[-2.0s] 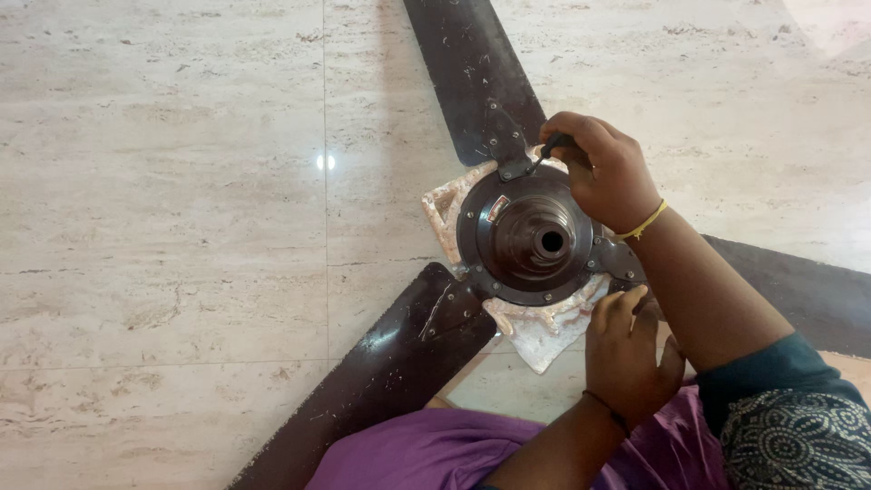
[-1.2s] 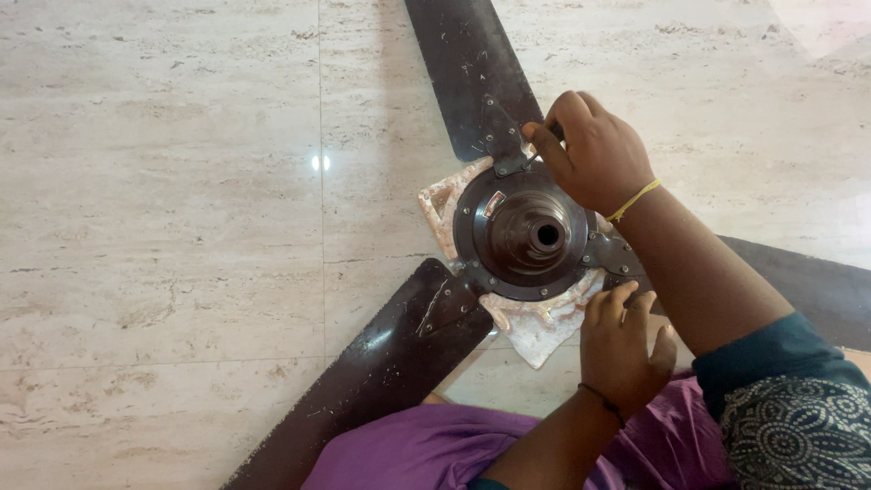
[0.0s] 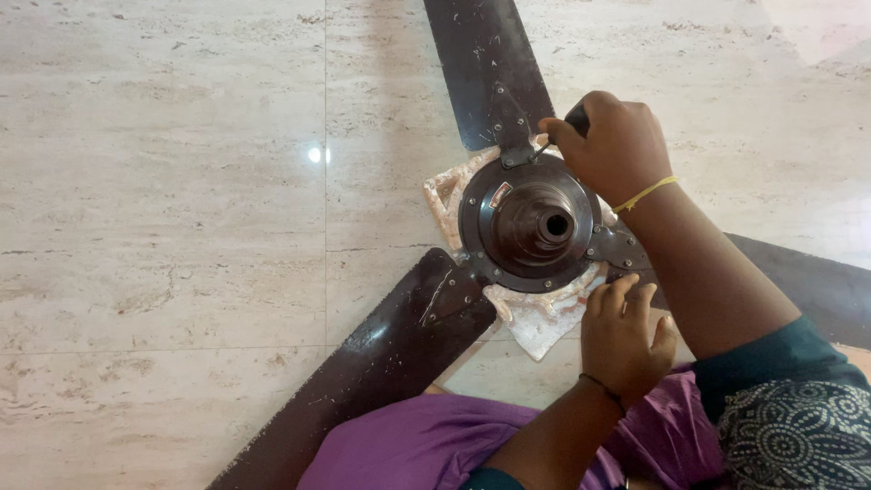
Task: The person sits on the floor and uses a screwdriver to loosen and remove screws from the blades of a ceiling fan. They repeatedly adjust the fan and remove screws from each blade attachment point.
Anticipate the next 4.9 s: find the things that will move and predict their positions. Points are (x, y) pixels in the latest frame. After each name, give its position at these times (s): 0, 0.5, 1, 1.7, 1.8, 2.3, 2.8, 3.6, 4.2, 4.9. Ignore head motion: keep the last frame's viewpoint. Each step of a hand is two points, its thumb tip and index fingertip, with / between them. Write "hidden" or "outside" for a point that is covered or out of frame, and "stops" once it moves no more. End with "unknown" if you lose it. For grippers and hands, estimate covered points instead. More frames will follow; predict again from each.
black-handled screwdriver: (563, 132) (559, 136) (550, 155) (550, 159) (541, 152) hidden hidden hidden hidden hidden
left hand: (664, 324)/(646, 286) (664, 320)/(647, 285) (664, 322)/(647, 285) (660, 330)/(644, 294) (665, 329)/(647, 292) (669, 298)/(662, 264) (575, 253)/(541, 217) (569, 246)/(534, 212) stops
right hand: (542, 128)/(585, 142) (551, 118)/(598, 135) (562, 168)/(554, 154) (557, 155)/(587, 160) (567, 161)/(547, 146) (571, 172)/(577, 175) (545, 180)/(545, 157) (572, 161)/(583, 163) (562, 169)/(572, 165) (534, 168)/(536, 169)

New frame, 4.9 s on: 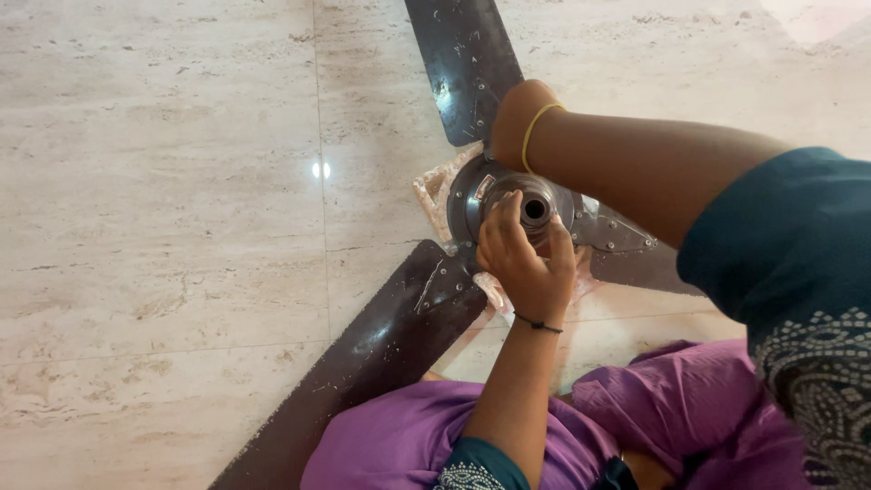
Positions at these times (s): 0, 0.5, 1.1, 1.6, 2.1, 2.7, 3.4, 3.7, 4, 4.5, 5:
black-handled screwdriver: hidden (583, 182) (809, 233) (795, 328) (767, 276) (761, 283) (759, 287) (774, 295) (768, 291) (762, 296) (770, 299)
brown cone-shaped fan canopy: (524, 214) (524, 214) (524, 214) (524, 214) (524, 214) (533, 189) (513, 160) (481, 169) (529, 190) (525, 196) (517, 187)
brown three-blade ceiling fan: (514, 218) (528, 236) (532, 231) (539, 220) stops
left hand: (556, 223)/(517, 192) (557, 240)/(512, 211) (544, 243)/(495, 204) (539, 284)/(465, 237) (575, 254)/(513, 204) (560, 234)/(493, 164) (570, 204)/(474, 154) (540, 215)/(492, 172) (553, 232)/(500, 170) (552, 237)/(493, 175) (554, 219)/(490, 165)
right hand: (525, 151)/(528, 153) (606, 210)/(591, 185) (823, 259)/(797, 225) (801, 342)/(780, 324) (769, 278)/(765, 259) (747, 279)/(747, 263) (767, 293)/(765, 280) (782, 303)/(777, 289) (777, 301)/(771, 286) (773, 306)/(768, 291) (782, 307)/(772, 296)

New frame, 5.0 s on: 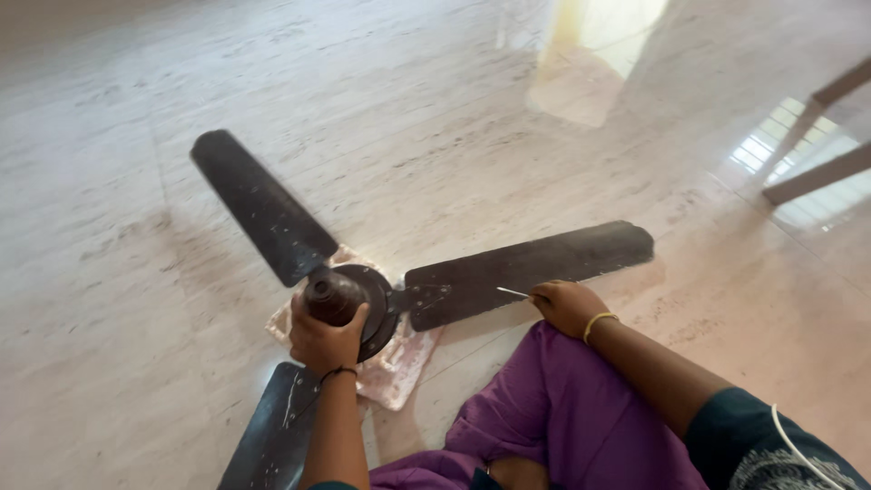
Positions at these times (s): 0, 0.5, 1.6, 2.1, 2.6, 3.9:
left hand: (366, 307)/(299, 289) (370, 312)/(307, 289) (322, 328)/(286, 295) (342, 320)/(296, 295) (346, 319)/(300, 293) (339, 333)/(300, 315)
right hand: (534, 298)/(534, 295) (530, 298)/(530, 296) (522, 300)/(523, 293) (520, 301)/(523, 294) stops

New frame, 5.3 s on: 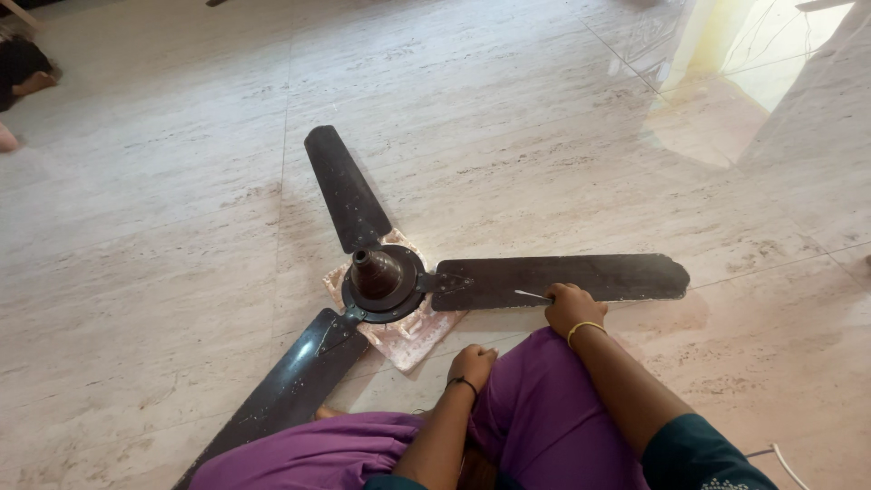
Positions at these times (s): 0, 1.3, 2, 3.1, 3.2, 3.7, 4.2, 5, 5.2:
black-handled screwdriver: (546, 298) (512, 303) (481, 396) (357, 236) (356, 235) (356, 240) (356, 243) (362, 249) (361, 242)
brown three-blade ceiling fan: (384, 283) (384, 283) (379, 295) (356, 276) (359, 276) (360, 275) (359, 276) stops
left hand: (496, 350)/(487, 360) (278, 331)/(231, 256) (402, 310)/(374, 268) (380, 289)/(365, 268) (383, 296)/(369, 272) (392, 299)/(367, 269) (397, 300)/(367, 271) stops
right hand: (554, 308)/(547, 298) (524, 312)/(518, 305) (485, 398)/(477, 386) (356, 238)/(360, 233) (359, 236)/(360, 233) (371, 235)/(361, 235) (369, 236)/(361, 237) (365, 251)/(364, 247) (363, 238)/(366, 236)

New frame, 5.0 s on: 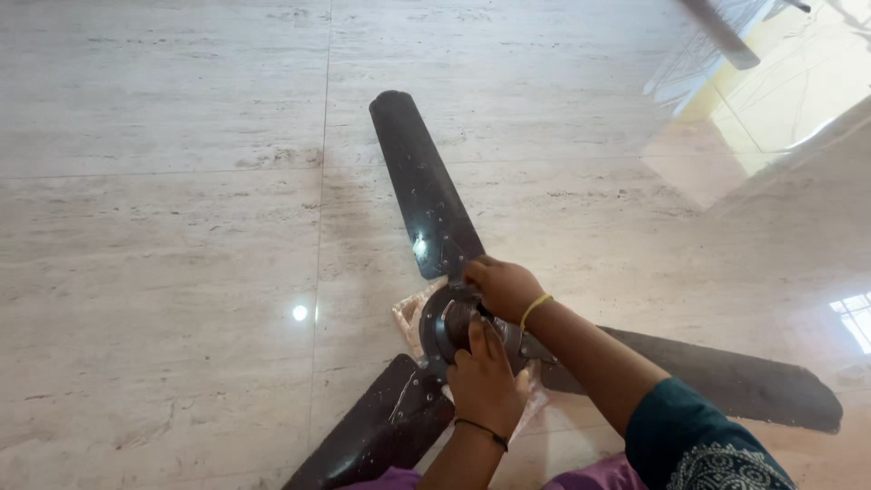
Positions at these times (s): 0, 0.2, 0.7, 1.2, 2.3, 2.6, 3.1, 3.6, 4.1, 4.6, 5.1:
left hand: (531, 373)/(481, 325) (529, 379)/(479, 324) (536, 385)/(493, 329) (540, 385)/(492, 331) (532, 379)/(489, 331) (533, 379)/(489, 331) (534, 383)/(490, 331) (533, 383)/(489, 333) (535, 386)/(487, 332) (479, 326)/(471, 318) (524, 304)/(480, 263)
right hand: (474, 290)/(471, 282) (472, 271)/(472, 266) (479, 245)/(499, 259) (462, 264)/(483, 267) (495, 283)/(478, 280) (491, 284)/(477, 282) (486, 285)/(475, 283) (483, 289)/(474, 288) (481, 295)/(476, 274) (439, 283)/(463, 293) (466, 251)/(485, 282)

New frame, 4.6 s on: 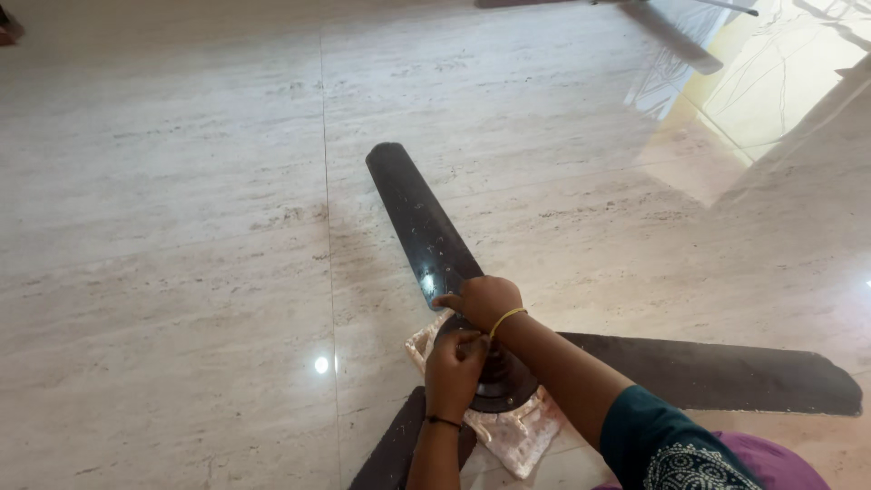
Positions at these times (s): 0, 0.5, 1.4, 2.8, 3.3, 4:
black-handled screwdriver: hidden hidden (499, 284) (470, 290) (469, 292) (468, 283)
left hand: (483, 337)/(476, 331) (523, 310)/(475, 278) (505, 298)/(497, 301) (415, 280)/(415, 276) (471, 287)/(452, 271) (470, 287)/(460, 273)
right hand: (442, 303)/(467, 309) (464, 269)/(488, 296) (487, 286)/(503, 294) (484, 283)/(470, 282) (470, 279)/(474, 277) (483, 288)/(473, 274)

